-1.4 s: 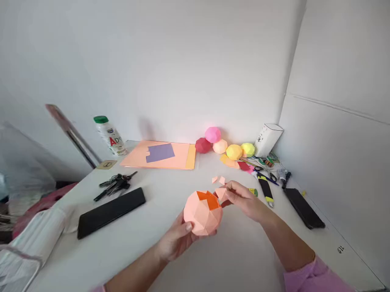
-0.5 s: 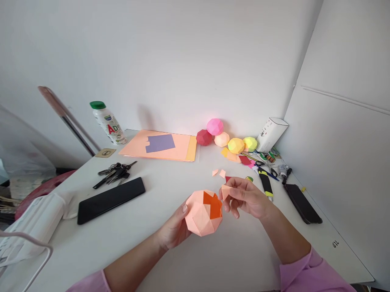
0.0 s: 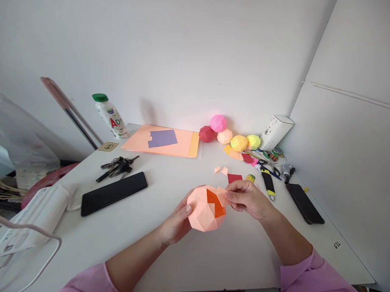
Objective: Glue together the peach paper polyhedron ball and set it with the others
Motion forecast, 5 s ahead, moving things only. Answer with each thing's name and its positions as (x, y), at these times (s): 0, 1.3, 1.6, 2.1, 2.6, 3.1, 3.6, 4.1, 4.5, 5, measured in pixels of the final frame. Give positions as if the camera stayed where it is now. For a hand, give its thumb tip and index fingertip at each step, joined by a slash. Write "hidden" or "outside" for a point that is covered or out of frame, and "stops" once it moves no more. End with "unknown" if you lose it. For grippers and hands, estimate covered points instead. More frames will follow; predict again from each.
peach paper polyhedron ball with an opening: (206, 208) (206, 207) (206, 207) (206, 207) (205, 207) (204, 204) (203, 202) stops
small folded peach paper piece: (221, 196) (219, 202) (219, 204) (218, 206) (217, 206) (216, 204) (213, 202) stops
left hand: (192, 203)/(210, 191) (194, 203)/(210, 190) (195, 203)/(209, 189) (196, 204)/(208, 188) (194, 204)/(206, 187) (193, 200)/(206, 186) (201, 207)/(201, 183) (203, 205)/(203, 184) (202, 206)/(198, 179) (203, 207)/(199, 179)
right hand: (225, 194)/(227, 199) (222, 199)/(227, 206) (221, 201)/(228, 207) (219, 203)/(226, 210) (218, 203)/(226, 210) (217, 202)/(225, 210) (214, 198)/(221, 206) (212, 201)/(221, 207) (211, 202)/(216, 204) (213, 204)/(216, 205)

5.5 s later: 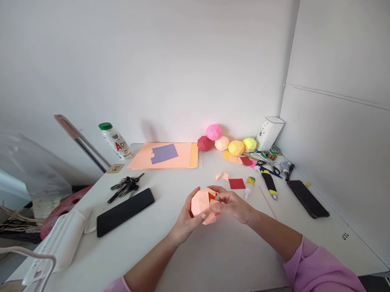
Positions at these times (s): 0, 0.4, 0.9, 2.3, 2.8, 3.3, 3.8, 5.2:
peach paper polyhedron ball with an opening: (205, 206) (206, 206) (205, 205) (207, 213) (211, 212) (208, 207) (202, 196) (201, 199)
small folded peach paper piece: (225, 176) (225, 176) (225, 176) (225, 176) (225, 177) (225, 175) (232, 199) (222, 230)
left hand: (206, 211)/(200, 188) (206, 210)/(200, 188) (204, 207)/(199, 189) (204, 213)/(203, 191) (214, 226)/(214, 198) (195, 217)/(210, 194) (189, 213)/(201, 189) (225, 229)/(220, 236)
right hand: (212, 207)/(215, 211) (211, 206)/(212, 209) (211, 211)/(207, 210) (228, 184)/(223, 180) (225, 187)/(222, 187) (227, 182)/(223, 182) (235, 202)/(232, 204) (243, 187)/(250, 179)

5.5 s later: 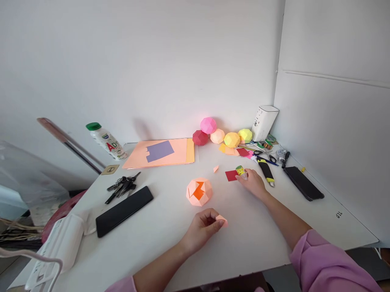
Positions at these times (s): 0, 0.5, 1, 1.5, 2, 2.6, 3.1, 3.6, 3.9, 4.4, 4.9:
small folded peach paper piece: (222, 220) (222, 220) (222, 221) (224, 226) stops
small glue bottle with yellow label: (241, 172) (253, 169) (248, 174) (237, 197) (237, 199) (232, 200) (233, 199) stops
left hand: (225, 220)/(221, 226) (225, 220)/(221, 226) (224, 221)/(222, 228) (227, 225)/(225, 232) (227, 225)/(225, 234) (226, 227)/(230, 233) (225, 226)/(231, 232) (226, 228)/(232, 233) (226, 227)/(230, 234) stops
right hand: (238, 176)/(243, 174) (249, 165)/(247, 171) (248, 170)/(243, 173) (238, 199)/(231, 193) (236, 203)/(231, 198) (231, 196)/(228, 203) (229, 197)/(231, 204) (227, 199)/(233, 201) (226, 201)/(233, 201) (225, 204)/(233, 201) (225, 204)/(234, 200)

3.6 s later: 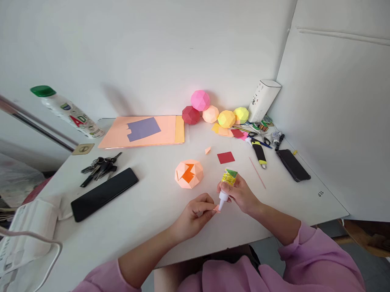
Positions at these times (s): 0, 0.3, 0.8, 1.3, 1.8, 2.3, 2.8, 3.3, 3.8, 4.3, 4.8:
small glue bottle with yellow label: (227, 184) (227, 184) (227, 184) (228, 185) (239, 179) (241, 186) (237, 184) (233, 182) stops
left hand: (217, 210)/(223, 214) (217, 209)/(221, 215) (218, 208)/(219, 215) (218, 208)/(219, 215) (215, 204)/(215, 214) stops
right hand: (220, 182)/(225, 183) (219, 185)/(226, 184) (218, 187)/(225, 184) (217, 187)/(227, 183) (237, 176)/(234, 180) (241, 191)/(235, 182) (238, 183)/(234, 180) (233, 176)/(232, 184) (233, 178)/(231, 185) (233, 178)/(231, 184) (235, 184)/(232, 182)

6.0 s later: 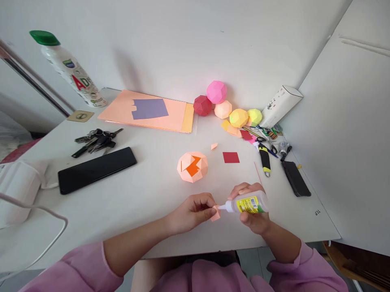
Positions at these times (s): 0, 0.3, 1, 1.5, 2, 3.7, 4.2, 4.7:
peach paper polyhedron ball with an opening: (193, 166) (193, 166) (193, 166) (193, 166) (193, 166) (193, 166) (199, 176) (205, 185)
small folded peach paper piece: (215, 213) (215, 213) (216, 213) (216, 212) (214, 207) (226, 186) (228, 181) (230, 181)
small glue bottle with yellow label: (247, 204) (247, 205) (249, 207) (254, 209) (259, 185) (235, 168) stops
left hand: (220, 209)/(215, 218) (220, 208)/(215, 217) (219, 209)/(215, 218) (218, 209)/(215, 219) (214, 209)/(217, 214) (169, 153)/(173, 149) unknown
right hand: (242, 217)/(241, 195) (241, 219)/(241, 196) (245, 222)/(245, 198) (246, 224)/(247, 198) (252, 190)/(257, 177) (233, 184)/(228, 189) (234, 179)/(226, 181) (237, 179)/(229, 181)

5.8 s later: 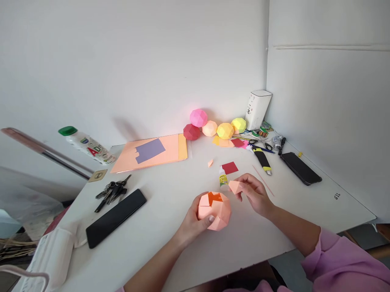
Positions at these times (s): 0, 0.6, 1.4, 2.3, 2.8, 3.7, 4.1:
peach paper polyhedron ball with an opening: (214, 211) (217, 220) (218, 212) stops
small folded peach paper piece: (235, 187) (229, 213) (226, 211) (224, 211) (227, 208) stops
left hand: (214, 213)/(212, 193) (221, 220)/(213, 200) (223, 228)/(212, 197) (223, 224)/(213, 198) stops
right hand: (241, 182)/(240, 188) (231, 203)/(233, 209) (231, 206)/(230, 209) (228, 204)/(228, 208) (230, 200)/(233, 206) (228, 199)/(229, 203) (228, 201)/(230, 205)

